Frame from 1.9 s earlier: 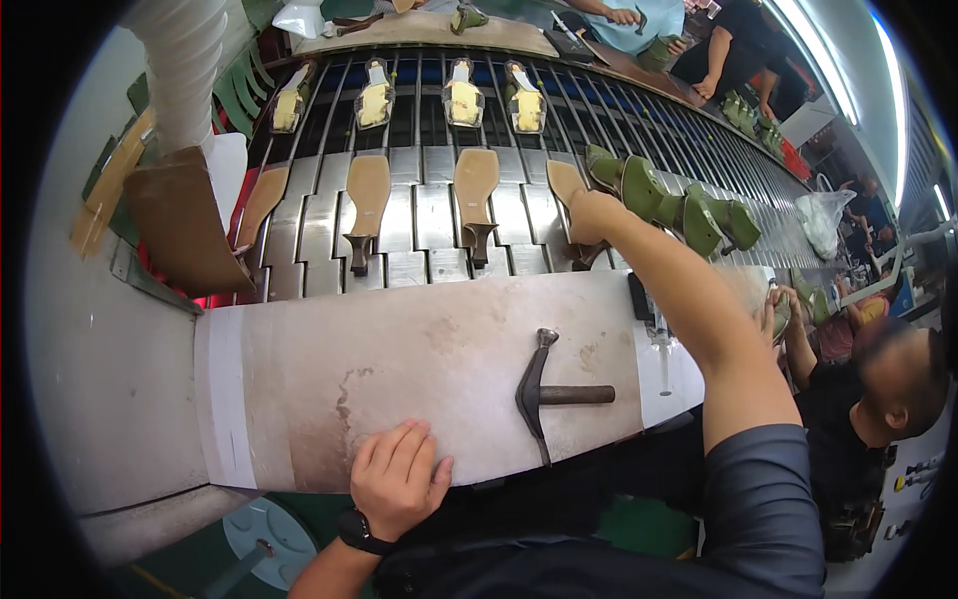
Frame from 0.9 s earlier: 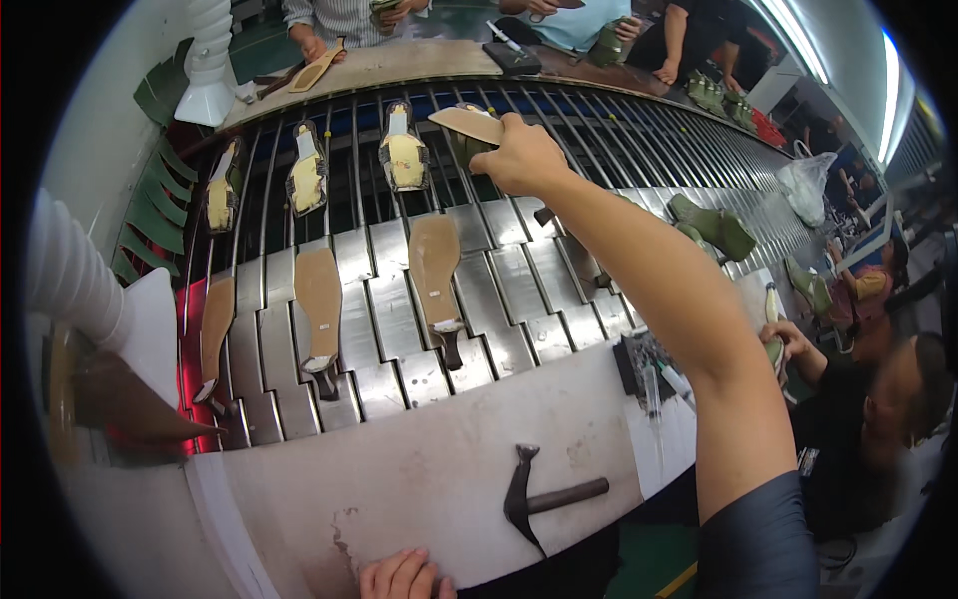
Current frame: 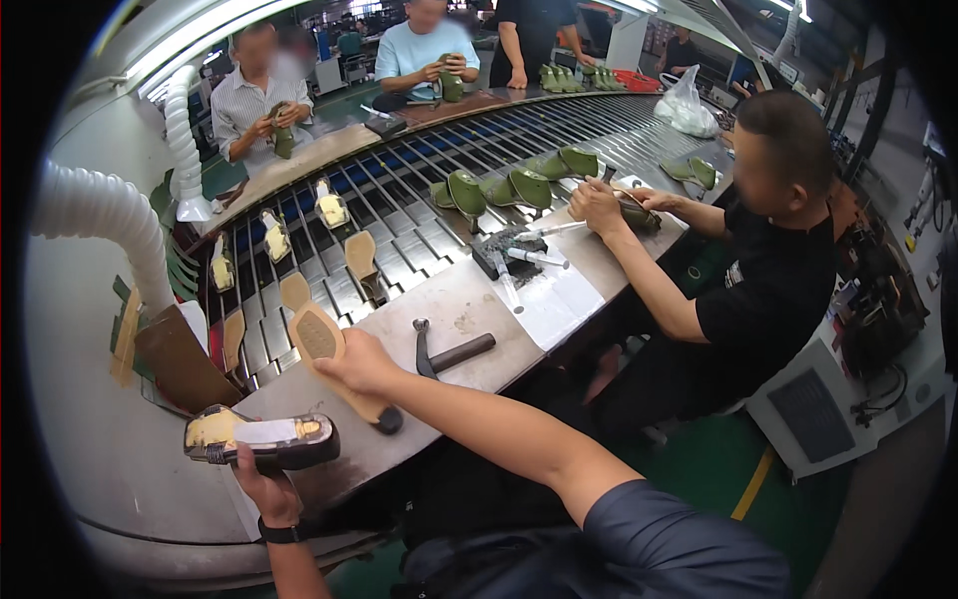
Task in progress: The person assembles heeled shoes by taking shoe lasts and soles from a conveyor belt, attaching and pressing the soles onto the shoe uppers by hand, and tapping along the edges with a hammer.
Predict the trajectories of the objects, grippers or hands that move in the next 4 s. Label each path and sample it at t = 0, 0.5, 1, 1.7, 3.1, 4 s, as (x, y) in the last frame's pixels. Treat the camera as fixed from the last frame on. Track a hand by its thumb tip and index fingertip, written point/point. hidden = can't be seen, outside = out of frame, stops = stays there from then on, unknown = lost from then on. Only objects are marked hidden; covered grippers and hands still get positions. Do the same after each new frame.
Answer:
tan sole with heel: (335, 364) (355, 372) (369, 372) (434, 429) (330, 445) (317, 489)
green shoe last with silver upper: (262, 437) (295, 458) (282, 417) (309, 401) (299, 437) (287, 462)
left hand: (236, 440)/(240, 416) (267, 458)/(284, 434) (263, 416)/(271, 378) (278, 372)/(259, 322) (307, 435)/(303, 369) (275, 446)/(274, 432)
right hand: (318, 355)/(333, 329) (356, 375)/(372, 401) (405, 406)/(406, 394) (427, 442)/(415, 441) (344, 457)/(337, 464) (326, 508)/(349, 521)

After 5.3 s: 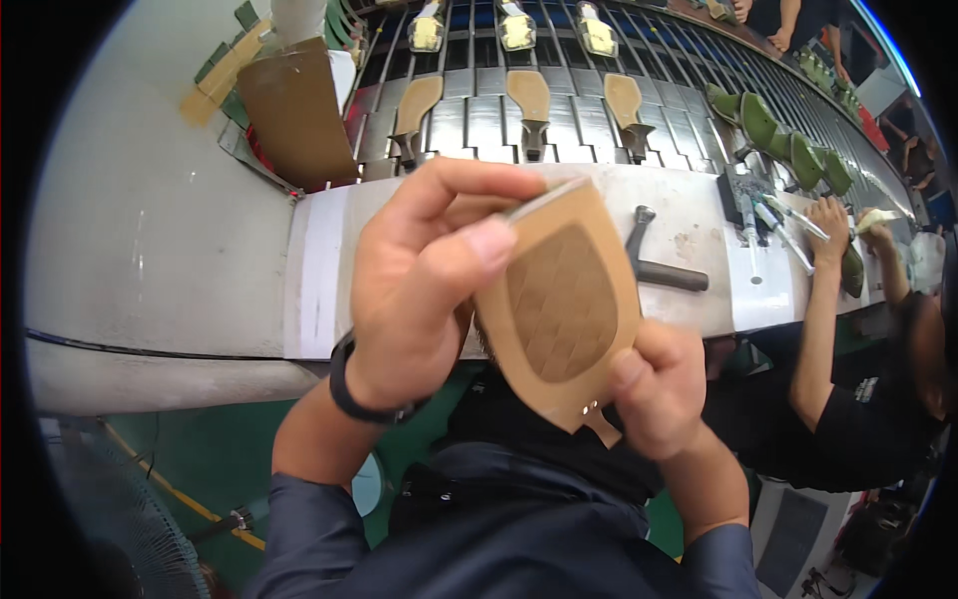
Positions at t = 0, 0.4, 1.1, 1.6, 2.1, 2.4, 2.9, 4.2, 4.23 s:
tan sole with heel: (564, 322) (459, 369) (563, 252) (488, 269) (584, 302) (646, 292) (563, 304) (527, 308) (534, 307)
green shoe last with silver upper: (486, 307) (499, 308) (501, 261) (534, 236) (625, 325) (640, 321) (528, 305) (494, 309) (500, 308)
left hand: (501, 214)/(541, 161) (411, 261)/(432, 243) (548, 87)/(566, 93) (474, 99)/(503, 86) (614, 161)/(635, 141) (476, 193)/(549, 219) (513, 158)/(559, 191) (501, 168)/(529, 186) (507, 165)/(532, 183)
right hand: (597, 353)/(570, 361) (479, 388)/(519, 411) (591, 253)/(555, 292) (511, 281)/(512, 319) (633, 228)/(643, 191) (738, 246)/(710, 237) (593, 287)/(599, 213) (580, 192)/(572, 179) (574, 189)/(574, 192)

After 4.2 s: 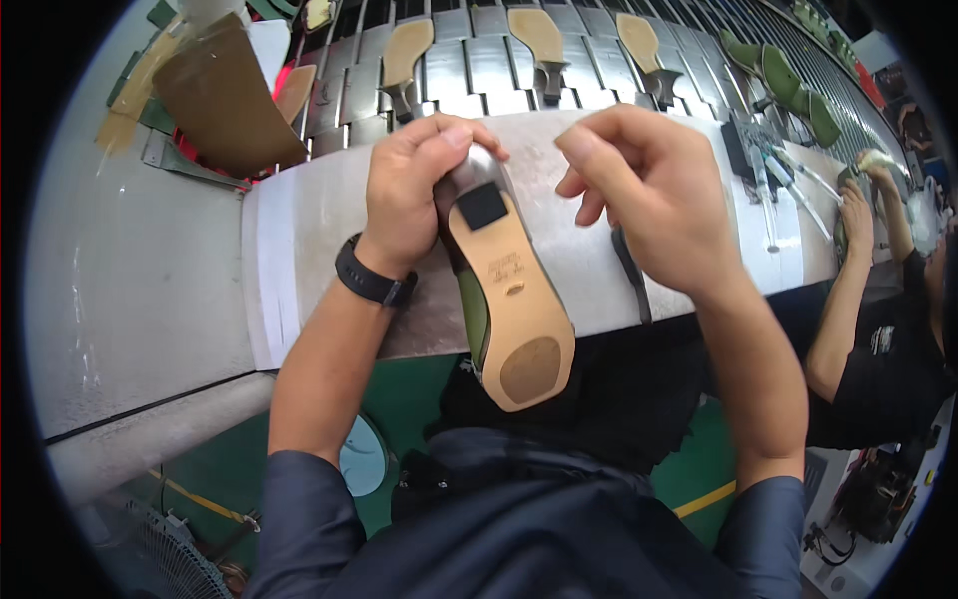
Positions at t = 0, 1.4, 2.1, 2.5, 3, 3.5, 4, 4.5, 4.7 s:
tan sole with heel: (513, 292) (583, 272) (585, 277) (583, 279) (507, 300) (503, 314) (495, 324) (507, 338) (525, 279)
green shoe last with silver upper: (473, 297) (531, 278) (533, 279) (534, 283) (491, 257) (472, 272) (468, 277) (473, 260) (482, 246)
left hand: (466, 123)/(501, 140) (551, 100)/(558, 130) (550, 96)/(560, 127) (561, 128)/(552, 137) (481, 349)/(446, 256) (493, 348)/(461, 280) (497, 351)/(468, 299) (521, 345)/(475, 288) (540, 365)/(482, 258)
right hand: (555, 149)/(555, 150) (546, 205)/(549, 192) (558, 224)/(563, 201) (539, 214)/(540, 187) (533, 294)/(528, 210) (513, 320)/(498, 238) (513, 331)/(492, 258) (532, 309)/(509, 244) (538, 280)/(500, 202)

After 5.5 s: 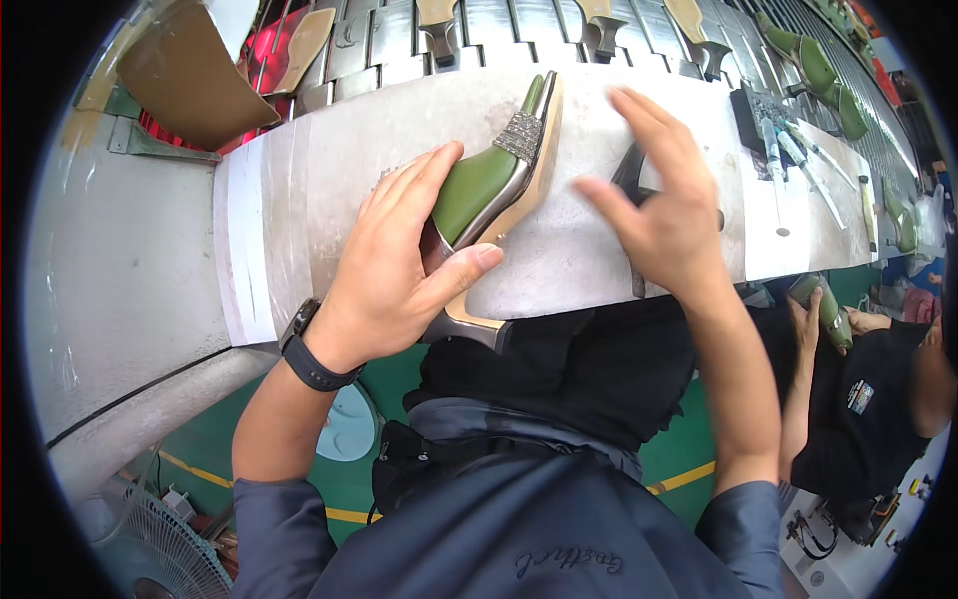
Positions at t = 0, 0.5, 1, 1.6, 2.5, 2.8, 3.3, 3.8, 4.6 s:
tan sole with heel: (513, 219) (533, 198) (532, 190) (532, 187) (524, 197) (492, 245) (492, 244) (497, 227) (523, 188)
green shoe last with silver upper: (472, 195) (497, 185) (488, 196) (495, 198) (495, 192) (473, 197) (477, 193) (468, 190) (494, 169)
dark cobbler's hammer: (632, 192) (645, 222) (666, 86) (654, 91) (548, 340) (584, 310) (548, 359) (548, 338) (654, 89)
left hand: (489, 250)/(455, 138) (531, 212)/(536, 82) (508, 234)/(508, 99) (508, 242)/(502, 95) (509, 238)/(490, 99) (471, 205)/(470, 143) (474, 201)/(471, 148) (468, 193)/(465, 143) (534, 195)/(507, 85)
right hand: (582, 182)/(602, 105) (641, 211)/(632, 161) (610, 99)/(582, 89) (594, 101)/(578, 90) (493, 306)/(509, 250) (520, 283)/(538, 228) (481, 345)/(479, 296) (486, 310)/(495, 268) (609, 67)/(600, 72)

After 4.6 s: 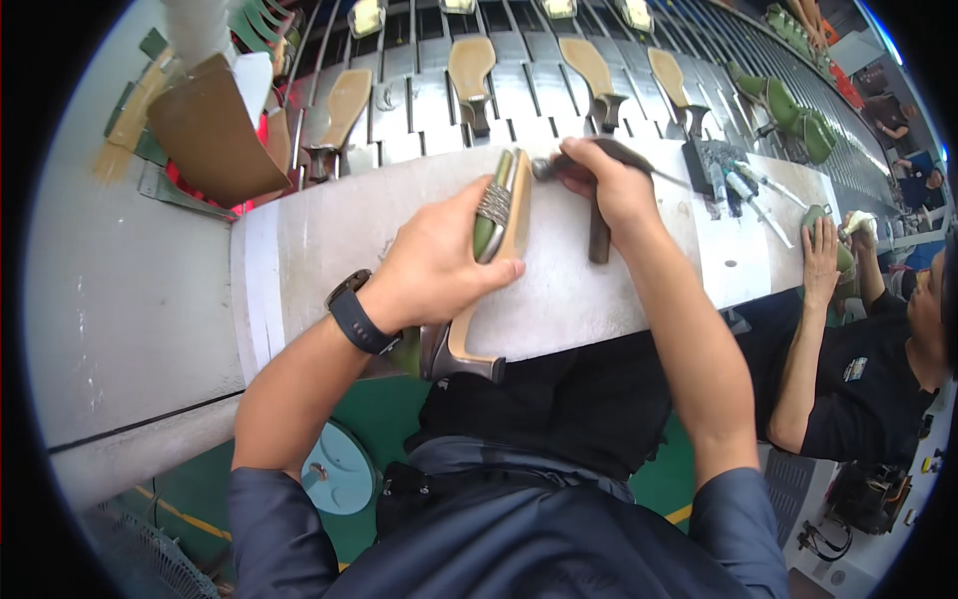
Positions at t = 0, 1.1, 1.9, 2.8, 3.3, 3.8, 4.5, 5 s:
tan sole with heel: (506, 252) (570, 388) (485, 312) (496, 300) (502, 299) (528, 318) (513, 301) (513, 286)
green shoe last with silver upper: (482, 237) (450, 292) (438, 282) (464, 274) (470, 305) (484, 330) (472, 308) (469, 283)
dark cobbler's hammer: (606, 159) (764, 352) (595, 363) (564, 493) (602, 319) (556, 247) (628, 286) (679, 330)
left hand: (515, 256)/(489, 167) (568, 360)/(582, 277) (507, 372)/(465, 343) (499, 363)/(467, 335) (496, 366)/(488, 351) (512, 396)/(509, 376) (504, 362)/(499, 349) (508, 353)/(498, 332)
right hand: (570, 143)/(564, 148) (697, 420)/(673, 321) (557, 364)/(542, 340) (513, 478)/(507, 450) (543, 340)/(538, 318) (503, 255)/(508, 243) (594, 297)/(587, 275) (627, 344)/(616, 290)

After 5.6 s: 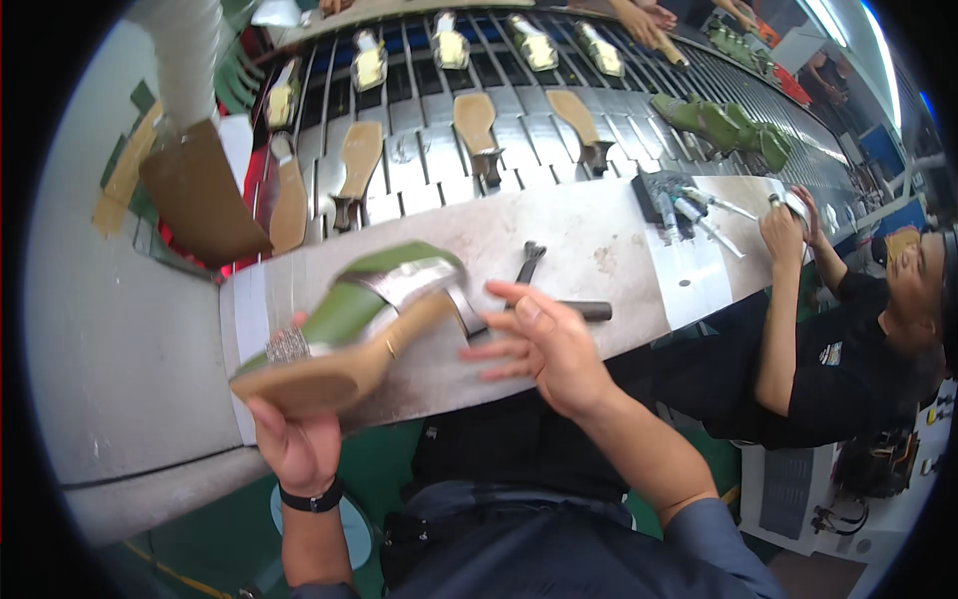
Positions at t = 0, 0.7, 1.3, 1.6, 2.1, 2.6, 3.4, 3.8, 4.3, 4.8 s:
tan sole with heel: (374, 356) (563, 121) (553, 118) (548, 117) (537, 115) stops
green shoe last with silver upper: (356, 307) (560, 96) (544, 100) stops
tan sole with heel: (477, 130) (477, 130) (477, 130) (477, 130) (475, 124) (452, 11) (457, 78) (422, 262) (418, 282) (426, 290)
green shoe last with silver upper: (451, 43) (451, 43) (451, 43) (451, 43) (451, 43) (451, 43) (410, 124) (271, 335) (293, 371) (293, 347)
left hand: (246, 403)/(274, 326) (506, 278)/(501, 244) (504, 286)/(499, 254) (501, 285)/(495, 253) (499, 288)/(492, 259) (501, 292)/(494, 263) (433, 241)/(399, 176) (271, 331)/(259, 300) (269, 350)/(282, 325) (288, 348)/(286, 289)
right hand: (514, 312)/(484, 292) (569, 102)/(583, 99) (456, 127)/(482, 109) (494, 115)/(513, 103) (472, 147)/(479, 139) (449, 28)/(470, 19) (448, 95)/(453, 124) (405, 297)/(402, 301) (465, 255)/(435, 286) (459, 330)/(469, 316)

